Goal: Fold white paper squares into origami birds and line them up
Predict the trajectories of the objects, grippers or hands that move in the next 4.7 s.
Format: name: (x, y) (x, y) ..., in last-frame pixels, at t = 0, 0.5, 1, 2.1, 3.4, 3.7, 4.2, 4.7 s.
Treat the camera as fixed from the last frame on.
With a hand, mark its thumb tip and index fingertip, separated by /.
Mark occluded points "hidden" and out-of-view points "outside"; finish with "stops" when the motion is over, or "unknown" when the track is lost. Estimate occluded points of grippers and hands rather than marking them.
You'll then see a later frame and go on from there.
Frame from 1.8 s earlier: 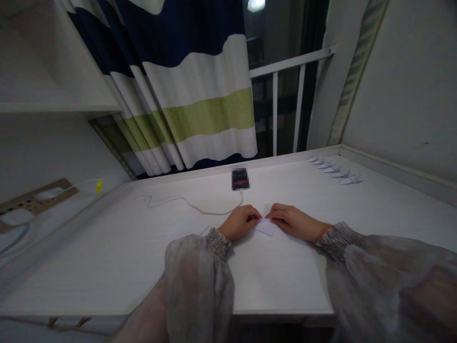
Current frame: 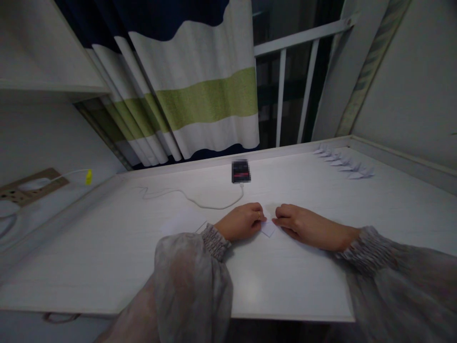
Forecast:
left hand: (260, 223)/(267, 225) (257, 223)/(267, 220) (257, 218)/(260, 217) (258, 217)/(258, 219) (256, 223)/(267, 222) (257, 223)/(264, 224) (255, 224)/(261, 221) (260, 225)/(268, 223)

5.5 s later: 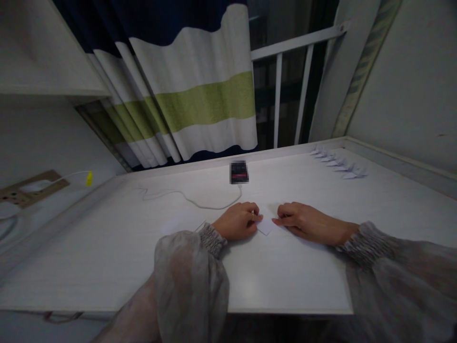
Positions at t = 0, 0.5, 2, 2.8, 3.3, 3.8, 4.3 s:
folded white paper square: (266, 225) (266, 224) (262, 211) (271, 219) (271, 226) stops
left hand: (257, 224)/(264, 223) (255, 224)/(259, 226) (263, 208)/(261, 203) (260, 217)/(258, 217) (257, 222)/(262, 222) (256, 225)/(260, 226) (258, 227)/(263, 227)
right hand: (280, 224)/(275, 228) (281, 226)/(276, 227) (274, 209)/(268, 200) (266, 213)/(265, 213) (270, 220)/(266, 223) (272, 226)/(268, 230) (273, 227)/(268, 230)

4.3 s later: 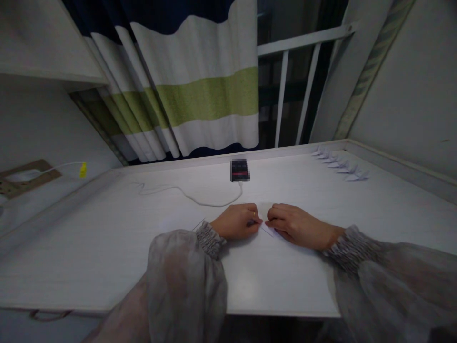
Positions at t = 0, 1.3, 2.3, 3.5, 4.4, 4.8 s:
right hand: (273, 227)/(268, 230) (283, 223)/(266, 205) (277, 227)/(263, 218) (274, 233)/(269, 235) (272, 226)/(270, 223) (270, 223)/(273, 226)

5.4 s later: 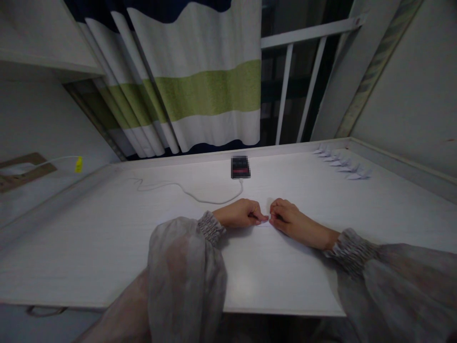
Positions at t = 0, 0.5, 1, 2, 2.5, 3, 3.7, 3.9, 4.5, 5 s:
folded white paper square: (268, 223) (268, 224) (269, 225) (269, 223) (270, 219) (270, 217) (272, 213) (270, 212) (267, 209) (265, 213)
left hand: (262, 224)/(264, 225) (266, 226)/(261, 228) (264, 227)/(264, 230) (265, 227)/(265, 229) (264, 226)/(267, 226) (264, 226)/(265, 226) (272, 221)/(265, 215) (273, 220)/(267, 208) (269, 213)/(264, 207) (260, 215)/(259, 209)
right hand: (271, 217)/(272, 223) (270, 218)/(273, 223) (270, 219)/(273, 224) (276, 219)/(273, 219) (277, 214)/(274, 213) (271, 217)/(268, 213) (275, 215)/(276, 210) (275, 215)/(276, 209) (273, 208)/(267, 205) (267, 207)/(264, 207)

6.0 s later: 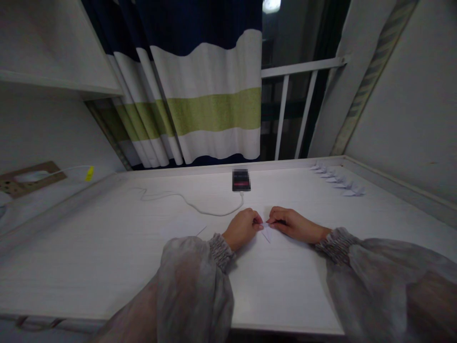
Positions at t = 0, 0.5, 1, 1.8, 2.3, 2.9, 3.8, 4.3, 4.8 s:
folded white paper square: (268, 231) (270, 235) (272, 237) (272, 237) (273, 236) (265, 232) (260, 213) stops
left hand: (262, 227)/(262, 226) (262, 232)/(266, 237) (263, 240)/(268, 238) (267, 238)/(270, 237) (264, 235)/(269, 237) (268, 236)/(266, 229) (261, 207)/(250, 202) (257, 206)/(254, 202) (256, 210)/(254, 206)
right hand: (270, 224)/(267, 228) (278, 232)/(269, 235) (280, 239)/(273, 238) (276, 241)/(272, 237) (278, 235)/(273, 238) (268, 231)/(268, 233) (259, 203)/(264, 203) (257, 213)/(258, 208) (259, 213)/(260, 213)

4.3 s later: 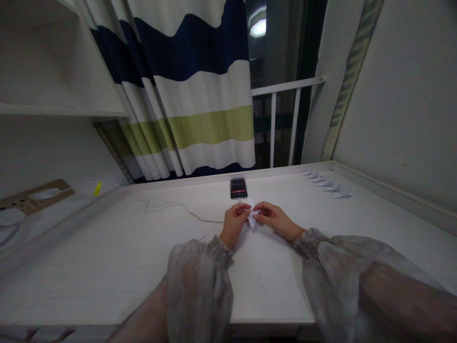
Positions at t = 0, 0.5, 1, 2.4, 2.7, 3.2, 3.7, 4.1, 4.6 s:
folded white paper square: (252, 217) (253, 218) (252, 219) (259, 219) (258, 219) (260, 221) stops
left hand: (253, 211)/(250, 208) (252, 215)/(251, 212) (249, 220)/(253, 211) (265, 230)/(264, 213) (264, 230)/(266, 214) (266, 233)/(266, 215) (265, 237)/(266, 217) (259, 213)/(264, 217) (263, 219)/(264, 215)
right hand: (253, 217)/(254, 213) (256, 217)/(256, 218) (262, 224)/(256, 223) (261, 221)/(259, 216) (261, 220)/(257, 217) (262, 218)/(259, 217) stops

